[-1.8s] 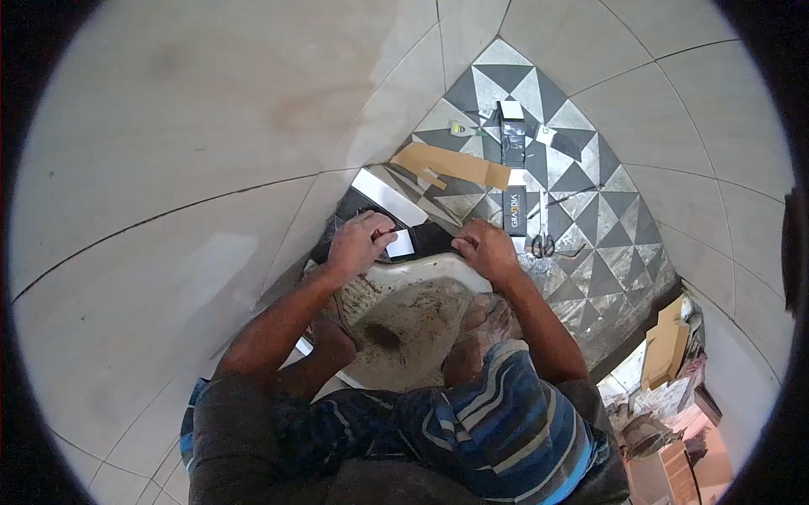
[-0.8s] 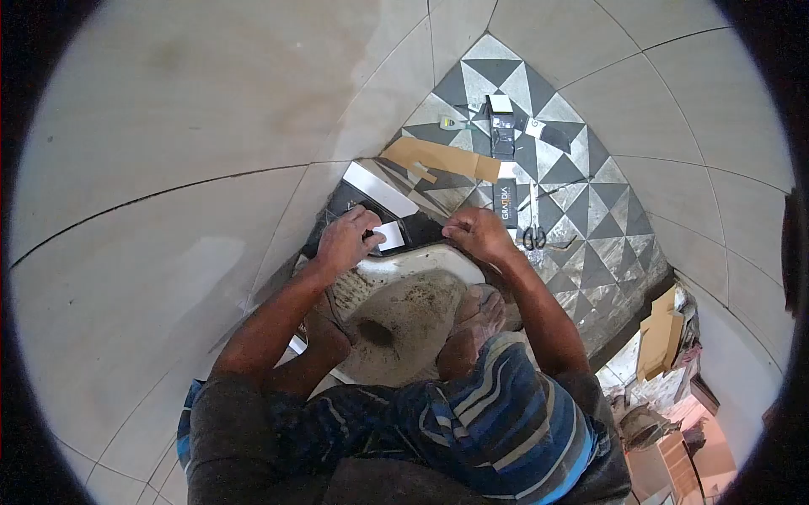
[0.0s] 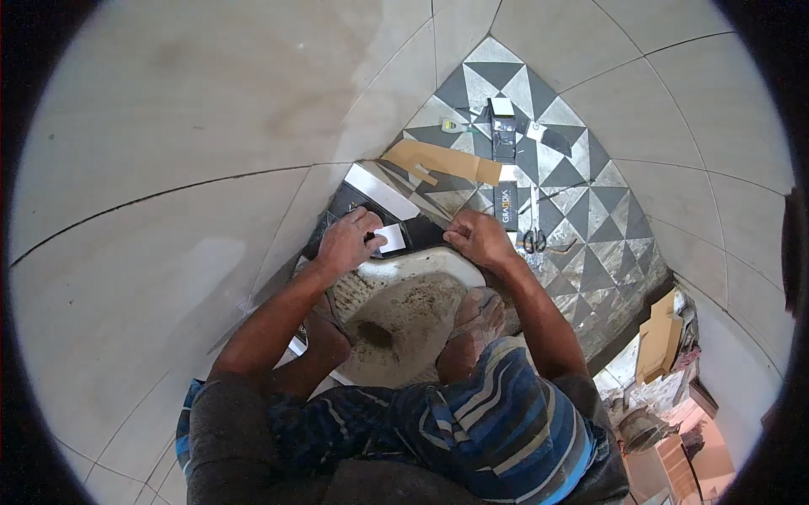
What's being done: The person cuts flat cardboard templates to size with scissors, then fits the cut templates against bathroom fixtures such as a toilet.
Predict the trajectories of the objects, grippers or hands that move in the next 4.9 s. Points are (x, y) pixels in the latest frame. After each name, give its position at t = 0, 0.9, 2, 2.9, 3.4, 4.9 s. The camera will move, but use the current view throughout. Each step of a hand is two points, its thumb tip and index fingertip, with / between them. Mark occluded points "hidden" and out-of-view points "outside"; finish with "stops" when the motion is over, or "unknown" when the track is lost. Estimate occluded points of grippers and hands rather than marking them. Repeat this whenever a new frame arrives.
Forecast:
left hand: (383, 242)/(376, 228) (384, 242)/(380, 229) (400, 244)/(390, 232) (400, 246)/(393, 226) (399, 246)/(392, 226) (395, 234)/(411, 192)
right hand: (448, 238)/(456, 233) (402, 229)/(423, 205) (410, 236)/(426, 203) (456, 234)/(459, 236) (454, 237)/(457, 234) (448, 237)/(452, 232)

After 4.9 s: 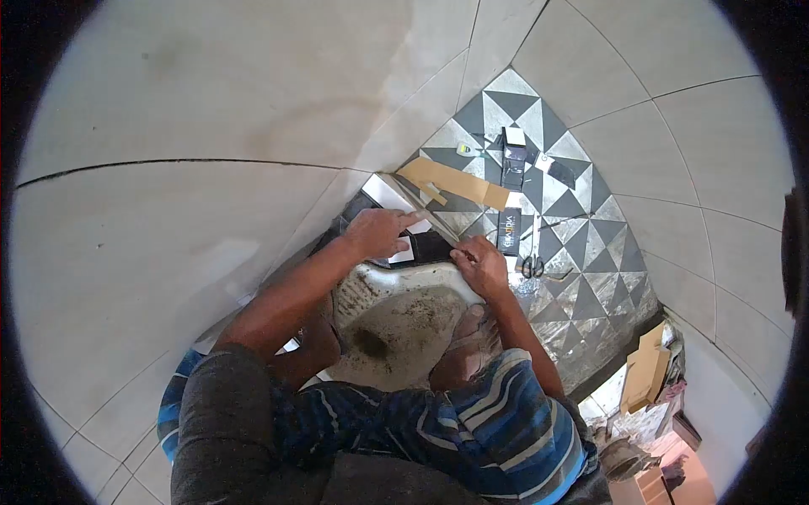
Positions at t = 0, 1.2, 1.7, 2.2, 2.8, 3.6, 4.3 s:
long black-and-white printed cardboard template: (354, 212) (354, 212) (354, 212) (354, 212) (354, 212) (324, 254) (399, 237)
left hand: (405, 246)/(426, 207) (288, 339)/(285, 321) (255, 346)/(256, 348) (247, 363)/(249, 364) (220, 409)/(224, 410) (219, 416)/(224, 415) (234, 353)/(242, 350)
right hand: (456, 254)/(459, 249) (419, 226)/(432, 221) (420, 221)/(434, 224) (422, 220)/(434, 220) (422, 218)/(435, 222) (434, 222)/(440, 223) (526, 258)/(537, 254)

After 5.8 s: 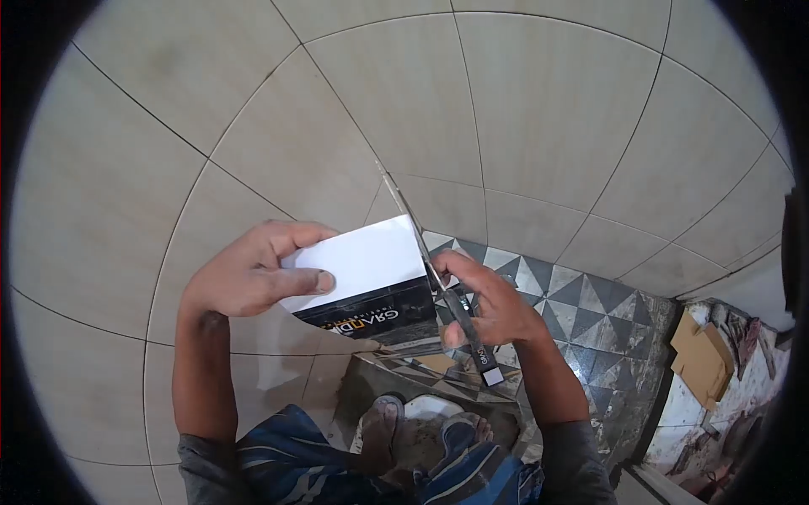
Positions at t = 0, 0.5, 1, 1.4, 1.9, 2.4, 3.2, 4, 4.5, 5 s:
long black-and-white printed cardboard template: (373, 297) (384, 305) (389, 307) (393, 307) (392, 309) (390, 312) (349, 381) (350, 417) stops
large scissors with black handles: (440, 280) (427, 286) (426, 286) (430, 284) (431, 283) (457, 255) hidden (481, 356) stops
left hand: (331, 283)/(348, 258) (337, 289)/(354, 260) (336, 289)/(355, 260) (340, 284)/(360, 258) (340, 286)/(358, 260) (340, 286)/(356, 260) (242, 409)/(238, 385) (312, 493)/(314, 490) (305, 491)/(307, 487) (301, 471)/(300, 468)
right hand: (433, 346)/(429, 279) (423, 349)/(437, 297) (421, 348)/(447, 307) (421, 345)/(453, 310) (417, 342)/(454, 313) (435, 300)/(447, 297) (481, 319)/(467, 328) (375, 374)/(386, 366) (374, 375)/(383, 367) (381, 373)/(388, 364)

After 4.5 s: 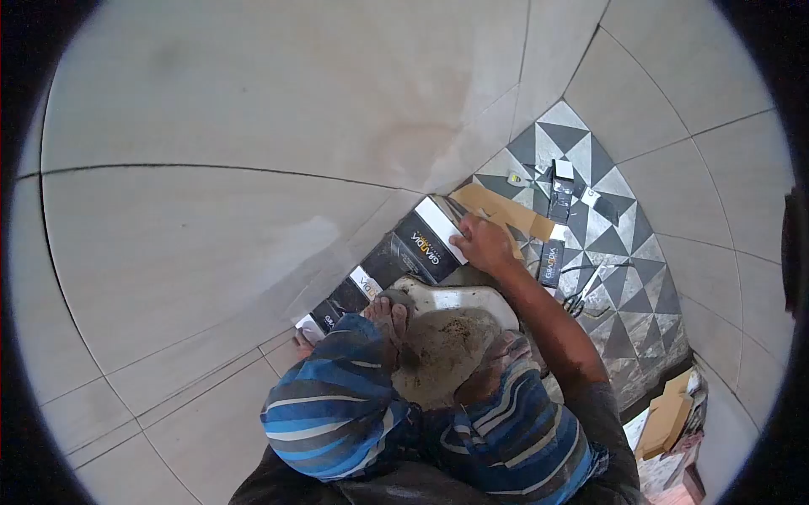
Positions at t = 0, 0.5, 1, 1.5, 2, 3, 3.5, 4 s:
long black-and-white printed cardboard template: (382, 265) (386, 262) (387, 261) (387, 260) (387, 260) (379, 271) (371, 278) (377, 273)
left hand: (294, 343)/(296, 337) (297, 319)/(296, 312) (299, 310)/(297, 303) (312, 288)/(308, 279) (324, 305)/(318, 297) (345, 348)/(343, 347) stops
right hand: (451, 241)/(465, 235) (457, 240)/(468, 232) (457, 266)/(455, 227) (459, 273)/(453, 229) (455, 271)/(449, 231) (466, 268)/(469, 236) stops

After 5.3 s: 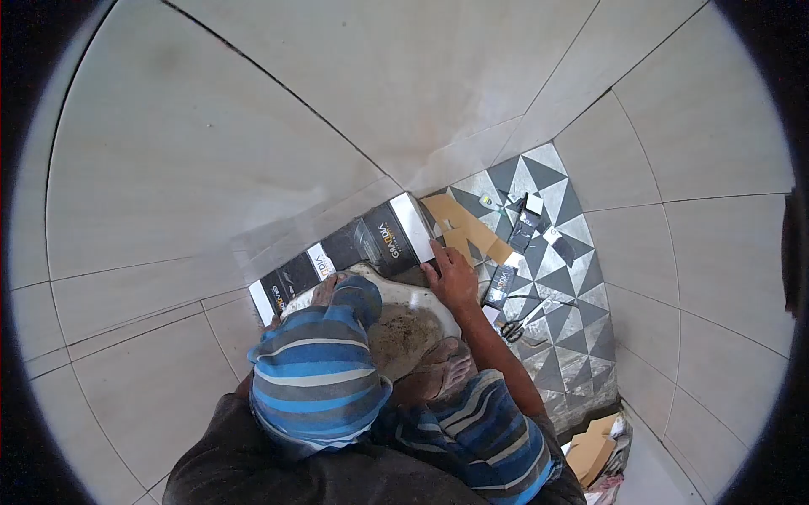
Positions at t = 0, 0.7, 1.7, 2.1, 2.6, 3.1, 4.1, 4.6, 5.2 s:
left hand: (331, 295)/(327, 290) (384, 260)/(383, 228) (381, 259)/(373, 226) (378, 263)/(370, 231) (307, 276)/(295, 262) (290, 297)/(264, 301) (298, 299)/(292, 297) (299, 315)/(283, 310) (277, 315)/(271, 329)
right hand: (423, 268)/(435, 242) (507, 335)/(520, 340) (506, 327)/(515, 335) (475, 273)/(481, 268) (365, 278)/(375, 247) (368, 278)/(377, 247) (379, 287)/(381, 270) (383, 287)/(374, 266) (391, 286)/(378, 265)

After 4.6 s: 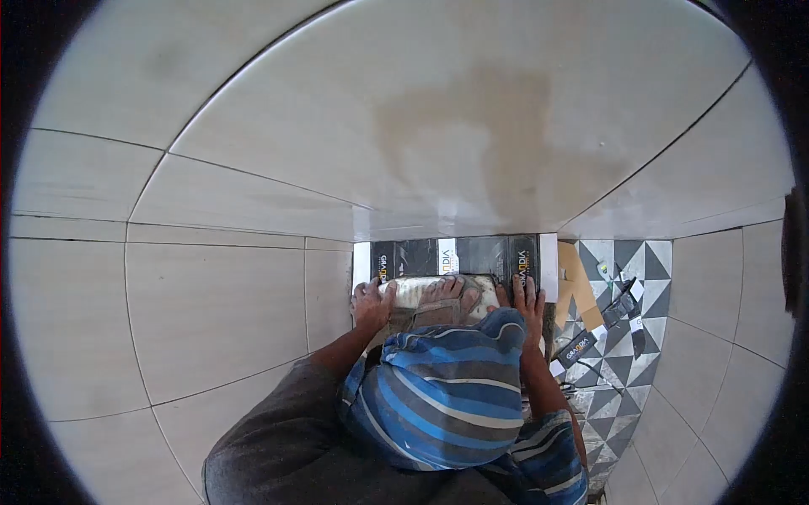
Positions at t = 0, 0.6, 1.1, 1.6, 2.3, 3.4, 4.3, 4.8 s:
long black-and-white printed cardboard template: (459, 255) (459, 255) (457, 255) (459, 249) (475, 247) (486, 242) stops
large scissors with black handles: (571, 385) (571, 385) (571, 385) (571, 385) (571, 385) (574, 391) (578, 387) (560, 353)
left hand: (394, 293)/(377, 280) (373, 284)/(356, 293) (371, 287)/(356, 291) (396, 272)/(382, 274) (460, 259)/(456, 244) (528, 299)/(555, 290) (527, 300)/(556, 292) (525, 311)/(556, 290)
right hand: (497, 308)/(499, 286) (503, 311)/(504, 287) (546, 282)/(560, 270) (548, 282)/(561, 275) (550, 283)/(560, 287) (552, 387)/(559, 393) (564, 388)/(565, 398) (550, 370)/(570, 361)

